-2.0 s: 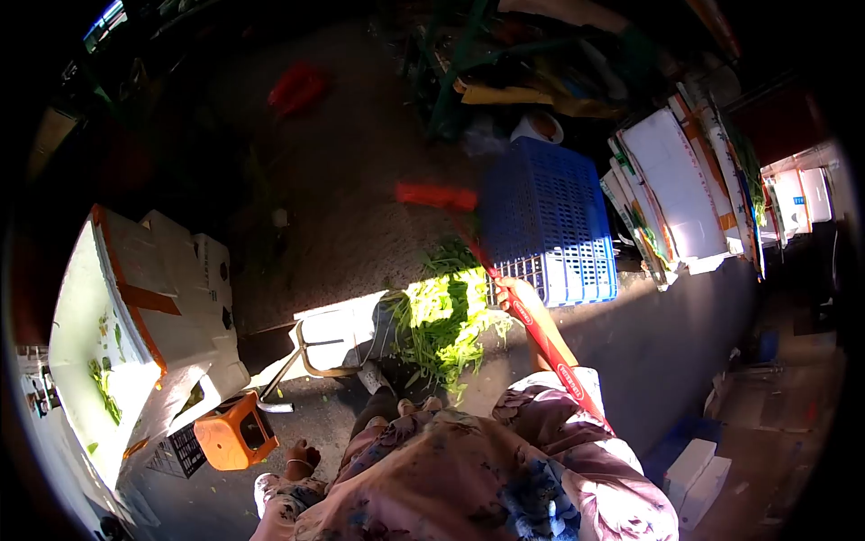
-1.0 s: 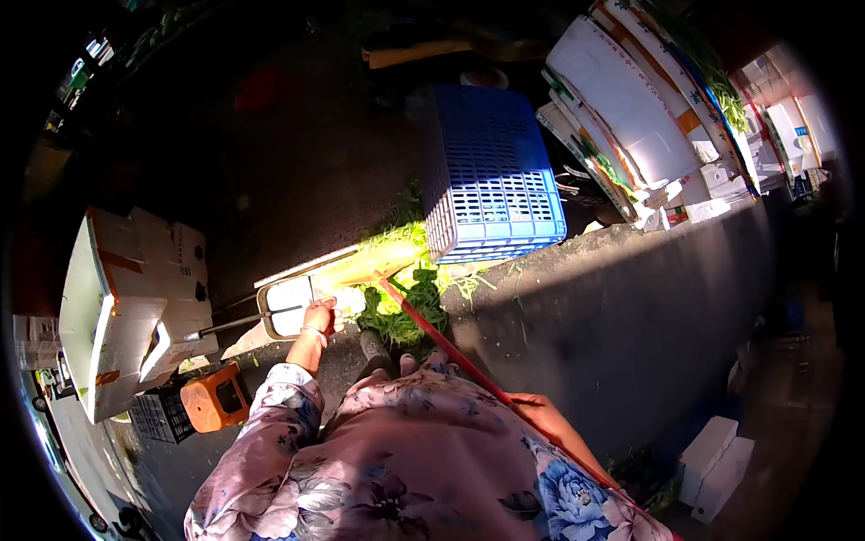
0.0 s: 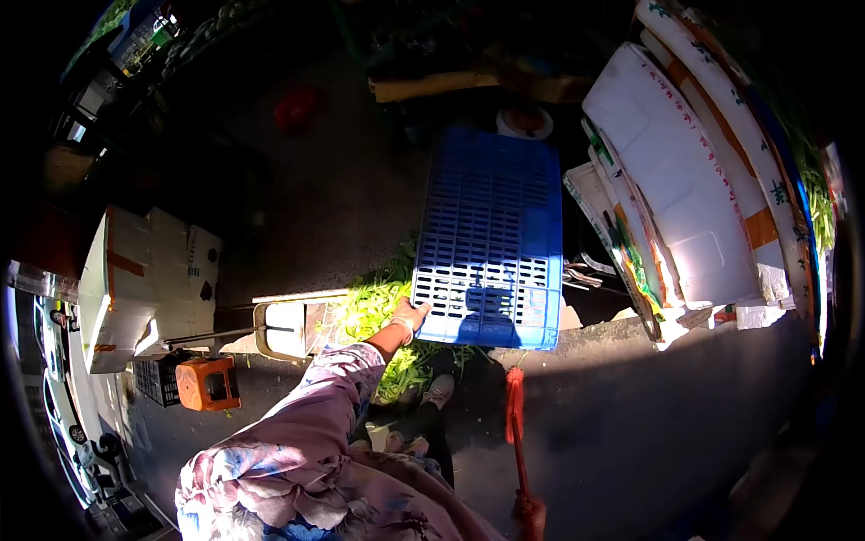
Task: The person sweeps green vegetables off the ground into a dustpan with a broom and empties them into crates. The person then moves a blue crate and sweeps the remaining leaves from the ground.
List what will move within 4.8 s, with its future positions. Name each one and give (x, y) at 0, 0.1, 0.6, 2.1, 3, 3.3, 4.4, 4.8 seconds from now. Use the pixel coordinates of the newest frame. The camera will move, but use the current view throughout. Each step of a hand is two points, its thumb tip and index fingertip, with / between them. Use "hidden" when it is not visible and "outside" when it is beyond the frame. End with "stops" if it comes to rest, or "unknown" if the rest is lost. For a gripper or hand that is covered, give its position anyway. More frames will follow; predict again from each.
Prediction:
red broom: (520, 457) (526, 455) (533, 445) (552, 450) (478, 257) (485, 332) (562, 242) (570, 314)
blue plastic crate: (489, 241) (487, 242) (486, 241) (376, 384) (324, 469) (324, 480) (341, 468) (336, 425)
left hand: (431, 304)/(414, 303) (429, 305)/(412, 301) (427, 307)/(421, 301) (292, 493)/(287, 463) outside outside outside (286, 520)/(290, 505)
right hand: (531, 495)/(524, 494) (538, 493)/(532, 491) (546, 478)/(535, 478) (570, 496)/(565, 491) (472, 260)/(480, 264) (487, 341)/(492, 346) (550, 234)/(556, 241) (576, 327)/(577, 328)

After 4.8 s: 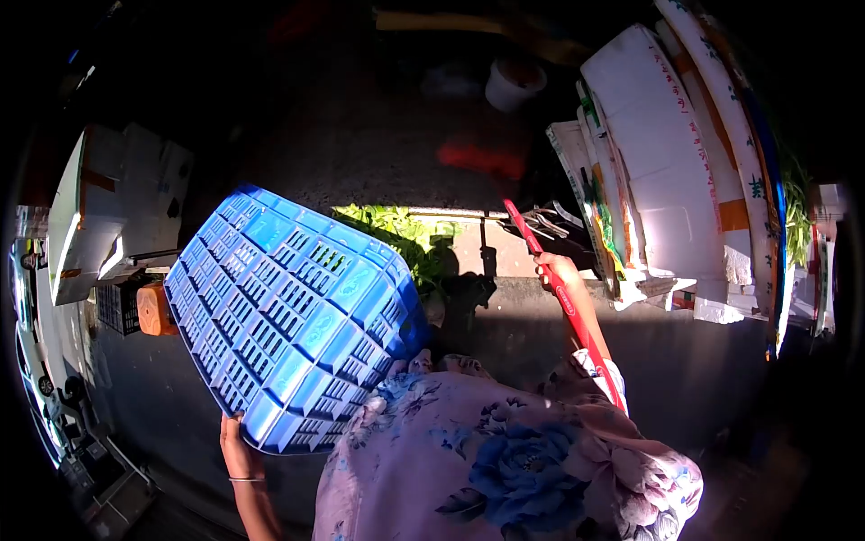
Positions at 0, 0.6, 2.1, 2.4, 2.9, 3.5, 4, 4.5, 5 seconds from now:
red broom: (532, 243) (510, 320) (532, 369) (531, 358) (552, 360) (536, 377) (562, 393) (546, 433) (516, 454)
blue plastic crate: (291, 318) (293, 302) (403, 231) (449, 158) (452, 152) (462, 151) (497, 168) stops
left hand: (234, 415)/(239, 399) (211, 393)/(222, 380) (355, 121)/(341, 112) (389, 150)/(365, 120) (459, 152)/(464, 178) (485, 168)/(496, 181) (603, 184)/(604, 192) unknown
right hand: (536, 257)/(537, 259) (520, 355)/(516, 343) (593, 410)/(589, 419) (591, 396)/(589, 404) (596, 392)/(594, 399) (597, 409)/(595, 416) (586, 416)/(584, 422) (558, 447)/(557, 453) (530, 459)/(531, 464)

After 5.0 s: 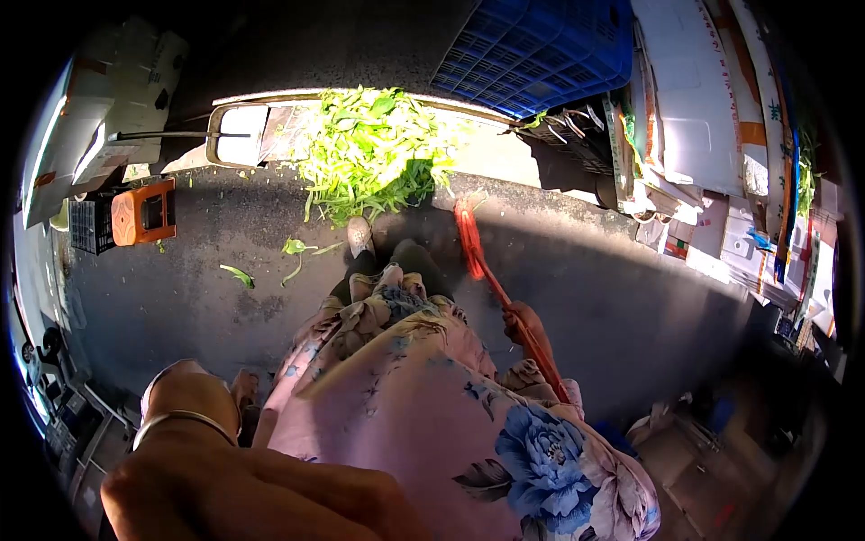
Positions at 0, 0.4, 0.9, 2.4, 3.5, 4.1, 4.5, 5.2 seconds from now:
red broom: (499, 292) (498, 300) (470, 219) (429, 183) (284, 159) (214, 203) (194, 249) (213, 435)
long-handled metal dustpan: (236, 135) (236, 135) (236, 135) (286, 161) (244, 144) (264, 142) (243, 138) (207, 242)
pile of green vegetable leaves: (372, 149) (372, 149) (372, 149) (372, 149) (294, 144) (259, 160) (241, 169) (234, 332)
right hand: (512, 302)/(512, 308) (513, 314)/(506, 313) (481, 243)/(474, 244) (433, 184)/(427, 186) (281, 165)/(280, 172) (206, 215)/(211, 215) (182, 279)/(191, 272) (205, 449)/(210, 435)

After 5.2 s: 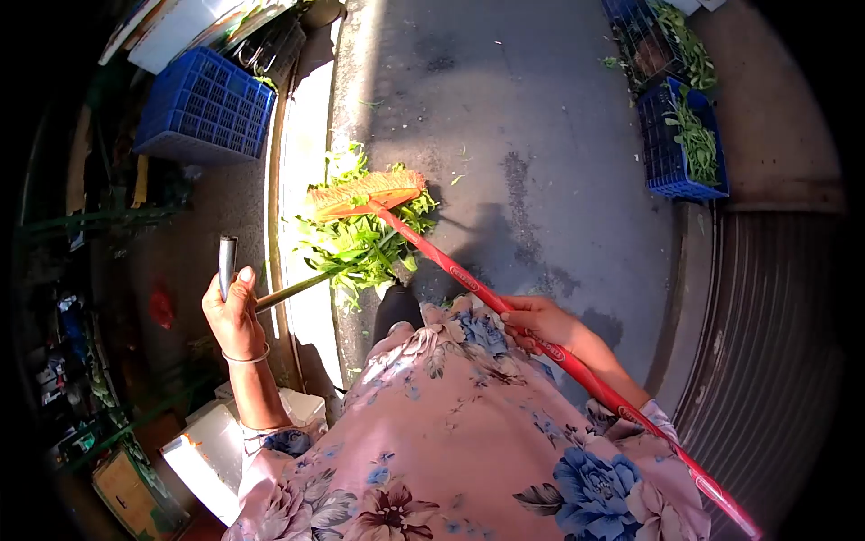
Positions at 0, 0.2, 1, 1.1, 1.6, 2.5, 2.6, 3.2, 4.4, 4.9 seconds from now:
red broom: (480, 289) (574, 264) (765, 192) (768, 189) (749, 175) (764, 170) (764, 170) (762, 161) (746, 147) (612, 76)
long-handled metal dustpan: (308, 283) (442, 201) (770, 103) (769, 103) (744, 118) (718, 107) (719, 104) (740, 101) (617, 108) (497, 254)
pile of green vegetable leaves: (358, 237) (450, 189) (750, 124) (754, 129) (732, 135) (706, 143) (707, 139) (697, 135) stops
left hand: (243, 269)/(243, 291) (375, 146)/(366, 165) (778, 72)/(773, 68) (779, 73)/(775, 68) (777, 117)/(773, 113) (741, 121)/(737, 116) (742, 118)/(739, 114) (749, 92)/(746, 91) (597, 89)/(598, 99) (487, 269)/(491, 276)
right hand: (507, 315)/(491, 301) (591, 293)/(574, 274) (770, 219)/(763, 211) (772, 212)/(766, 206) (752, 186)/(746, 183) (773, 180)/(767, 179) (773, 180)/(767, 179) (776, 172)/(769, 176) (764, 178)/(756, 175) (641, 80)/(628, 82)

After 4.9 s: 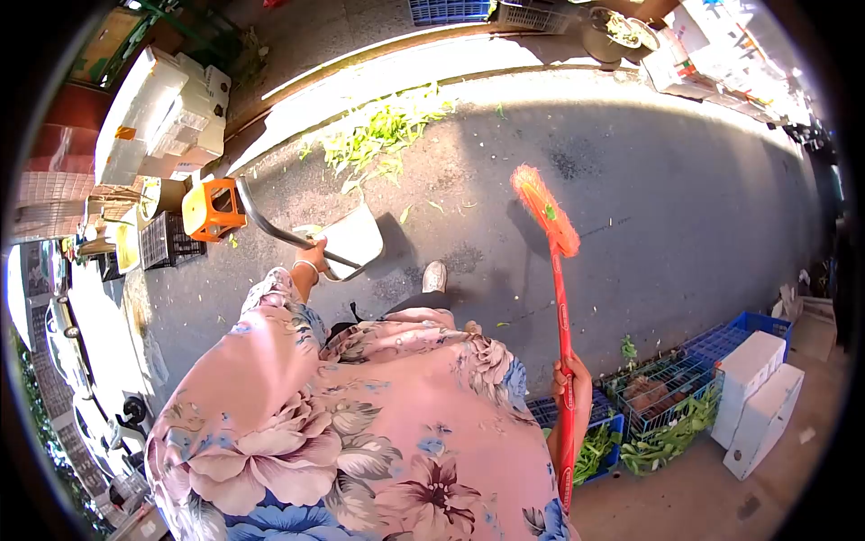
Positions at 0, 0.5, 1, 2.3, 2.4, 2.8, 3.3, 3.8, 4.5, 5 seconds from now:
red broom: (564, 322) (482, 158) (376, 47) (373, 47) (373, 44) (318, 73) (306, 146) (310, 65) (355, 62) (400, 37)
long-handled metal dustpan: (345, 246) (304, 226) (335, 229) (262, 184) (260, 173) (277, 197) (345, 273) (344, 257) (277, 178) (301, 121)
smaller pile of green vegetable leaves: (378, 135) (378, 135) (378, 135) (378, 135) (378, 135) (378, 135) (378, 135) (378, 135) (390, 119) (388, 115)
left hand: (326, 238)/(324, 246) (255, 254)/(258, 264) (286, 304)/(294, 306) (235, 245)/(238, 248) (233, 233)/(236, 237) (259, 265)/(263, 267) (334, 331)/(339, 331) (351, 325)/(355, 325) (261, 213)/(267, 217) (270, 155)/(268, 158)
right hand: (571, 358)/(566, 344) (523, 191)/(519, 194) (397, 45)/(401, 47) (378, 44)/(382, 48) (382, 39)/(386, 44) (329, 65)/(333, 67) (310, 145)/(314, 143) (317, 51)/(323, 53) (370, 52)/(374, 57) (413, 33)/(416, 40)

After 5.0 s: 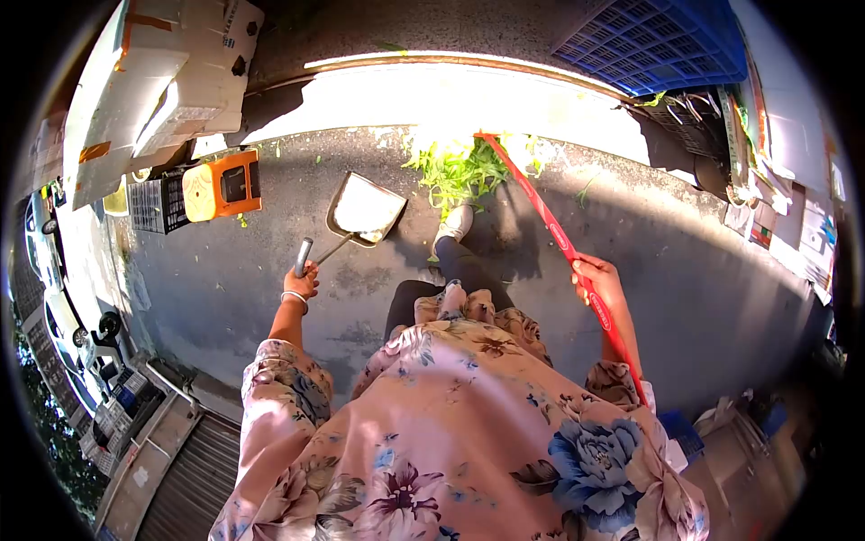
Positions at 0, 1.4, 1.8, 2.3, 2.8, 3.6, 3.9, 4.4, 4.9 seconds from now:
red broom: (557, 233) (435, 234) (349, 267) (443, 317) (376, 285) (359, 255) (432, 237) (326, 269) (352, 361)
long-handled metal dustpan: (364, 212) (348, 153) (334, 156) (320, 158) (321, 153) (306, 158) (301, 162) (309, 169) (331, 252)
smaller pile of green vegetable leaves: (459, 169) (431, 163) (384, 178) (391, 170) (382, 168) (370, 170) (378, 166) (358, 182) (373, 194)
left hand: (319, 266)/(316, 267) (320, 152)/(318, 153) (324, 157)/(320, 159) (299, 168)/(295, 161) (290, 157)/(285, 159) (284, 175)/(283, 174) (285, 180)/(282, 179) (296, 184)/(299, 175) (341, 213)/(328, 217)
right hand: (579, 263)/(572, 256) (434, 250)/(431, 257) (345, 299)/(351, 294) (437, 338)/(435, 338) (366, 333)/(369, 326) (349, 300)/(363, 290) (421, 251)/(419, 255) (321, 295)/(321, 295) (342, 380)/(345, 366)

